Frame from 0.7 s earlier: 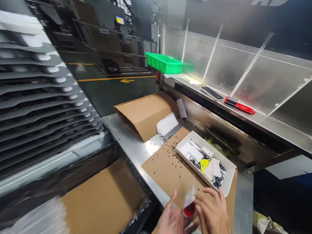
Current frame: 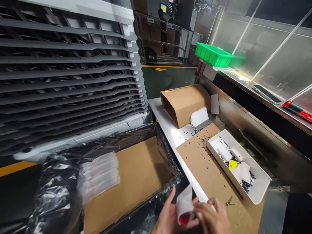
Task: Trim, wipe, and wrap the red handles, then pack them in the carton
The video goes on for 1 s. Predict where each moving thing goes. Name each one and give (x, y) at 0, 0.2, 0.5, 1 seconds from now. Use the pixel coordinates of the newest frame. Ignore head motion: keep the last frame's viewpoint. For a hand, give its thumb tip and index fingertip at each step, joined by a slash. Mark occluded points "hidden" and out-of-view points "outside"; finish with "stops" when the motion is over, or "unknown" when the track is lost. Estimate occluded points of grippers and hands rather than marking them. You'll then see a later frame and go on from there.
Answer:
red handle with black grip: (184, 216) (170, 205) (160, 193) (145, 189)
white foam sleeve: (185, 203) (175, 197) (161, 186) (147, 183)
left hand: (180, 186)/(194, 194) (169, 185)/(181, 190) (158, 183)/(164, 185) (147, 180)/(151, 183)

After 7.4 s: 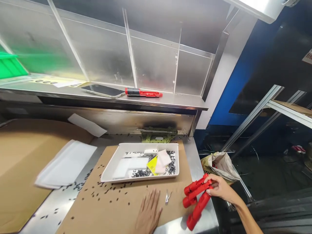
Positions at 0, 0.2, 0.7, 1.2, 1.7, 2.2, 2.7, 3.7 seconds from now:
bunch of red plastic handles: (197, 197) (191, 201) (185, 197) (183, 198) (179, 198) (173, 188) (173, 188) hidden
plain red plastic handle: hidden hidden hidden hidden hidden (179, 198) (183, 199) outside
white plastic tray: (142, 162) (142, 162) (140, 168) (145, 161) (145, 161) (145, 161) (145, 161) hidden
left hand: (158, 204)/(159, 191) (152, 217)/(157, 201) (139, 188)/(144, 184) (151, 177)/(151, 174) (151, 212)/(159, 201) (164, 207)/(166, 195) (166, 203)/(165, 192) unknown
right hand: (206, 193)/(204, 185) (199, 194)/(198, 187) (193, 190)/(192, 185) (191, 191)/(190, 185) (185, 183)/(184, 182) (188, 184)/(189, 183) (181, 199)/(181, 209) outside

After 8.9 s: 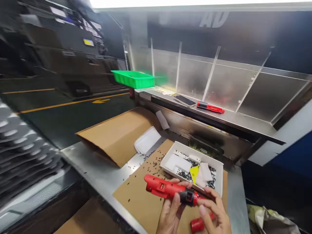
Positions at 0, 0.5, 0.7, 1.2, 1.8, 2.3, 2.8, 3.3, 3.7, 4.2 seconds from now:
red handle with black grip: (173, 190) (191, 193) (193, 191) (202, 210) (197, 186) (201, 188) (203, 190) (175, 160) (162, 167) (181, 180)
small metal nippers: hidden hidden hidden (183, 188) (183, 188) (183, 188) (183, 188) (183, 188) (177, 194) (197, 198)
left hand: (173, 194)/(172, 179) (201, 201)/(200, 187) (203, 200)/(203, 189) (211, 208)/(209, 203) (201, 187)/(198, 176) (202, 188)/(202, 178) (202, 186)/(206, 181) (183, 166)/(182, 160) (161, 162)/(165, 160) (182, 174)/(185, 171)

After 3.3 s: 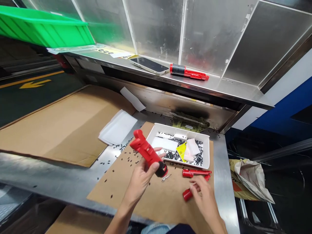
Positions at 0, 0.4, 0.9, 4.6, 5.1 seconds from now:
red handle with black grip: (149, 153) (133, 164) (162, 173) (204, 196) (205, 197)
small metal nippers: (166, 177) (164, 177) (183, 185) hidden (217, 232)
left hand: (160, 160)/(160, 150) (129, 161)/(139, 153) (160, 168)/(166, 160) (203, 190)/(202, 178) (203, 190)/(205, 178)
right hand: (191, 184)/(187, 182) (164, 173)/(167, 167) (185, 178)/(183, 174) unknown

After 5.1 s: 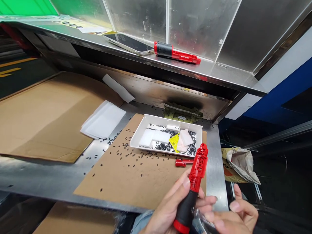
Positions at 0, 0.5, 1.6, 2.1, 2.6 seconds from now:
red handle with black grip: (193, 187) (193, 187) (159, 164) (147, 163) (166, 155)
small metal nippers: (203, 222) (201, 224) (195, 184) (160, 169) hidden
left hand: (191, 180)/(195, 168) (192, 180)/(196, 169) (156, 159)/(159, 153) (148, 163)/(144, 158) (160, 149)/(169, 149)
right hand: (211, 222)/(211, 225) (198, 222)/(204, 230) (197, 186)/(203, 171) (180, 146)/(182, 140) (187, 140)/(185, 128)

